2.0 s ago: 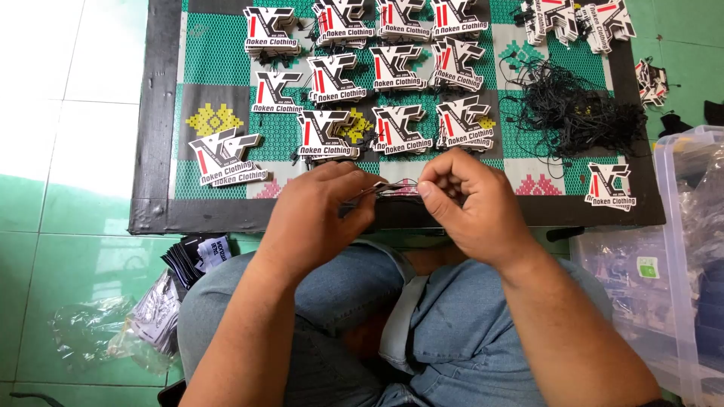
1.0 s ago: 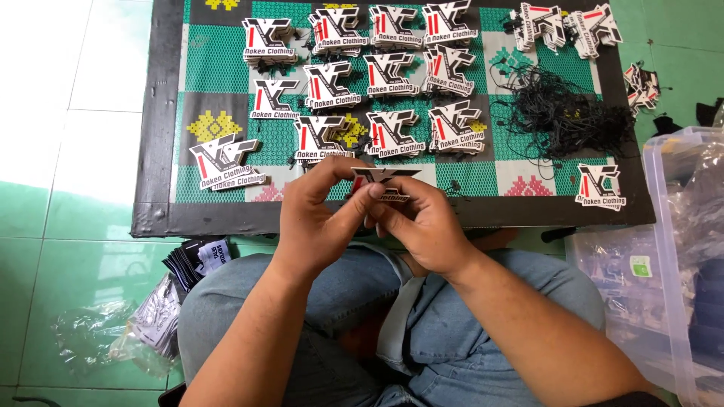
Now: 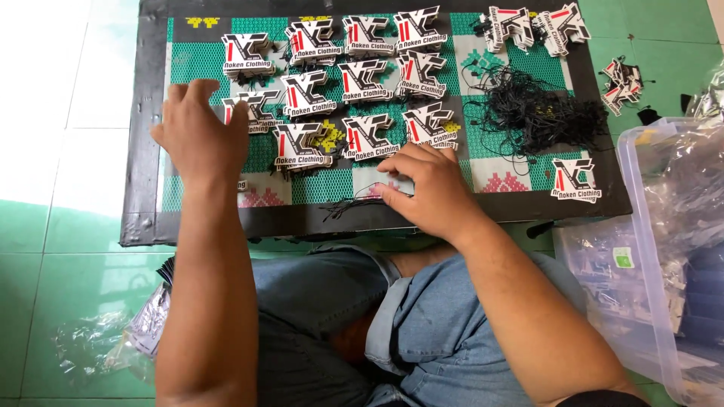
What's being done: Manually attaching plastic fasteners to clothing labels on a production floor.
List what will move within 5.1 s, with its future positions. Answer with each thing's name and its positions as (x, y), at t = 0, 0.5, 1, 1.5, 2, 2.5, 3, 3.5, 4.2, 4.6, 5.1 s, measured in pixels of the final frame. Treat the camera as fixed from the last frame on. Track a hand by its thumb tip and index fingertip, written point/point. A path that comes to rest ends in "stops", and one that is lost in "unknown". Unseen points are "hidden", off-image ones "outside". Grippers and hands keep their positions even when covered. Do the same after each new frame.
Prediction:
Noken Clothing logo tag: (205, 170) (205, 170) (205, 170) (205, 170) (208, 170) (215, 169) (290, 162) (348, 180) (348, 183) (352, 184) (351, 192)
black string fastener: hidden hidden (376, 193) (348, 202) (370, 202) (371, 201) (392, 177) (386, 175) stops
left hand: (238, 110)/(217, 86) (370, 182)/(373, 175) (360, 192)/(360, 193) (331, 206)/(331, 209) (203, 180)/(166, 183) (212, 177)/(186, 189) (291, 167)/(283, 183) (353, 188)/(356, 176) (356, 192)/(355, 177) (359, 194)/(362, 179) (356, 200)/(370, 182)
right hand: (379, 189)/(379, 172) (382, 175)/(380, 177) (392, 181)/(381, 174) (361, 206)/(355, 210) (360, 206)/(360, 209) (363, 205)/(361, 207) (383, 180)/(380, 181) (388, 178)/(379, 180) (383, 180)/(376, 184) (383, 179)/(380, 186) (374, 184)/(370, 175)

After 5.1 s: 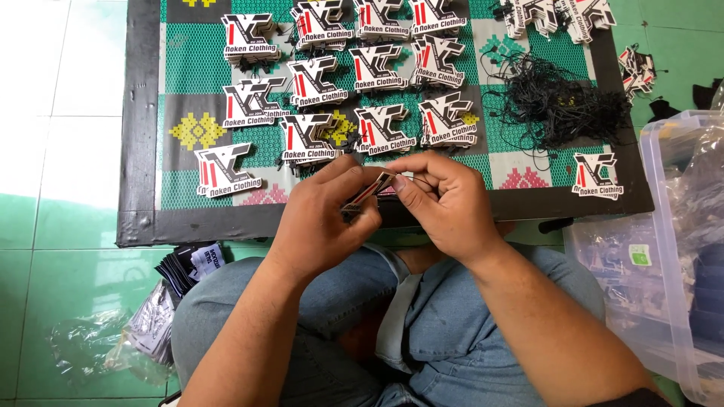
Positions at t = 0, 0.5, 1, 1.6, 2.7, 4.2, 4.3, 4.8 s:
Noken Clothing logo tag: (369, 191) (362, 194) (359, 197) (348, 187) (373, 180) (252, 103) stops
black string fastener: (403, 176) (390, 183) (389, 189) (396, 177) (373, 167) hidden hidden hidden
left hand: (372, 199)/(387, 180) (364, 200)/(375, 187) (356, 196)/(365, 194) (348, 189)/(352, 185) (372, 185)/(363, 183) (315, 152)/(320, 132) (351, 178)/(358, 170) (380, 193)/(381, 184)
right hand: (392, 182)/(386, 171) (398, 173)/(393, 171) (394, 190)/(394, 187) (412, 174)/(409, 168) (371, 205)/(372, 186) (411, 194)/(410, 192) (411, 196)/(412, 194) (409, 190)/(415, 190)

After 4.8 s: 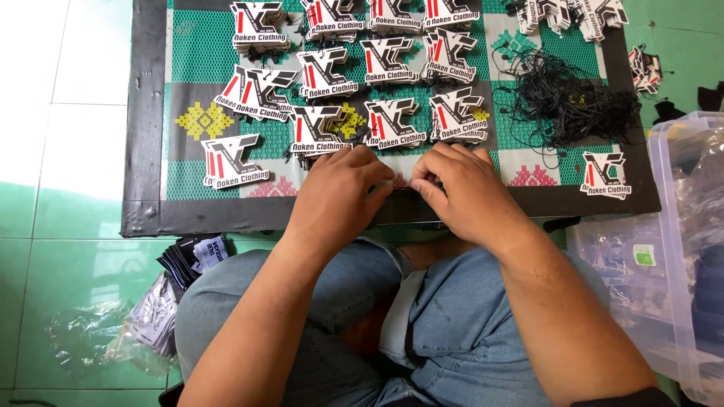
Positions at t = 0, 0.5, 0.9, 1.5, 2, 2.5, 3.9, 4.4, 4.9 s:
black string fastener: hidden hidden hidden hidden hidden (368, 192) (387, 183) (407, 158) (405, 158)
left hand: (389, 187)/(389, 179) (387, 186)/(385, 176) (366, 180)/(367, 178) (350, 197)/(344, 193) (340, 212)/(333, 209) (338, 197)/(327, 209) (385, 205)/(373, 195) unknown
right hand: (417, 185)/(423, 185) (412, 185)/(421, 185) (416, 189)/(423, 189) (393, 205)/(398, 197) (391, 200)/(400, 199) (391, 201)/(400, 200) (391, 174)/(393, 178) (407, 157)/(404, 165) (407, 158)/(403, 164)

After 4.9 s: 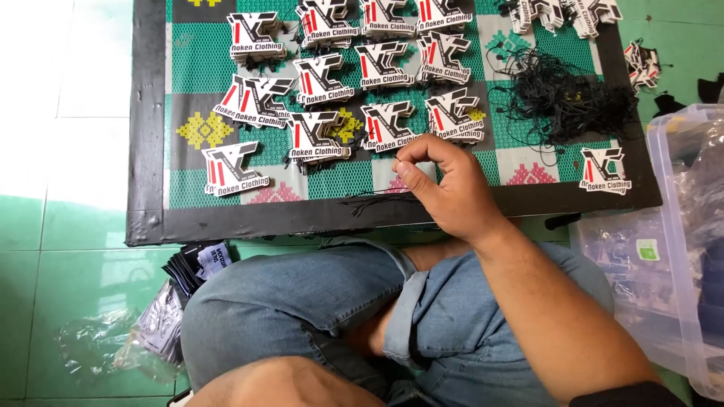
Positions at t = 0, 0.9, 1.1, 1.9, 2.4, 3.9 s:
Noken Clothing logo tag: (233, 168) (233, 168) (233, 168) (227, 168) (356, 152) (372, 180)
left hand: (465, 24)/(469, 26) outside/(371, 331) (281, 221)/(246, 193) (213, 168)/(199, 191) (355, 160)/(360, 160) (378, 175)/(394, 162)

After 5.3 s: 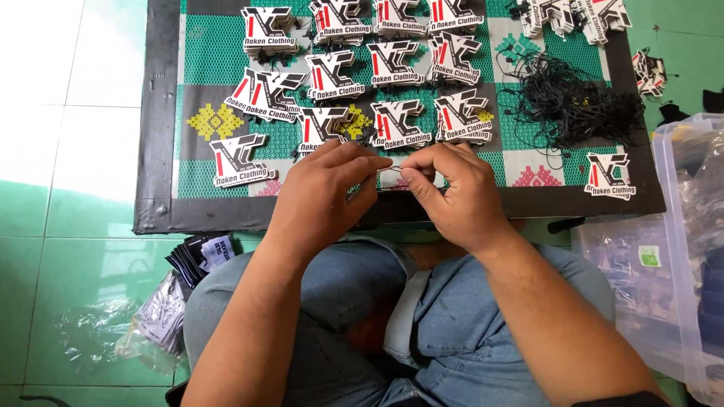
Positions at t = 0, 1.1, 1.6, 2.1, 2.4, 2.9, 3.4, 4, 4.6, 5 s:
Noken Clothing logo tag: (364, 181) (390, 179) (254, 80) (267, 93) stops
Noken Clothing logo tag: (240, 161) (240, 161) (240, 161) (240, 161) (240, 161) (240, 161) (240, 161) (240, 161) (241, 156) (383, 168)
black string fastener: hidden hidden hidden hidden (379, 185) (404, 165) (418, 204) (404, 193) (398, 179) (403, 173)
left hand: (375, 176)/(387, 168) (376, 182)/(377, 165) (247, 85)/(222, 49) (256, 89)/(240, 68) (364, 177)/(369, 157) (374, 183)/(385, 175) (405, 224)/(401, 215) (263, 162)/(234, 133) (233, 155)/(210, 148) (380, 179)/(381, 170)
right hand: (404, 165)/(403, 171) (377, 192)/(378, 182) (404, 169)/(402, 165) (374, 211)/(367, 203) (381, 185)/(383, 185) (431, 149)/(427, 157) (416, 218)/(387, 178) (409, 192)/(391, 179) (408, 178)/(395, 166) (413, 179)/(411, 142)

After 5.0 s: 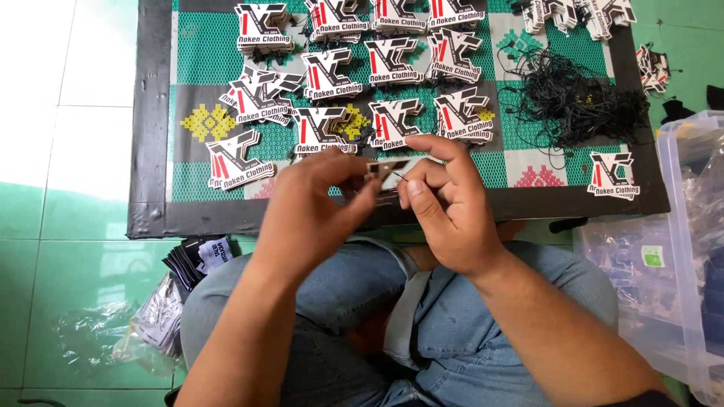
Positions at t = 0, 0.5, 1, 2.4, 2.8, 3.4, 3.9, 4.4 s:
Noken Clothing logo tag: (379, 173) (387, 179) (384, 182) (347, 181) (407, 229) (314, 131) (264, 95) (271, 93)
black string fastener: (400, 176) (403, 176) (402, 177) (388, 173) (394, 197) hidden hidden hidden
left hand: (377, 183)/(378, 173) (385, 186)/(385, 178) (386, 188)/(384, 181) (347, 183)/(351, 180) (383, 224)/(389, 210) (305, 119)/(288, 90) (245, 72)/(212, 49) (283, 89)/(228, 69)
right hand: (410, 183)/(409, 144) (410, 181)/(407, 142) (408, 181)/(404, 145) (412, 175)/(407, 169) (398, 212)/(400, 198) (379, 193)/(373, 190) (400, 181)/(392, 174) (414, 174)/(407, 165)

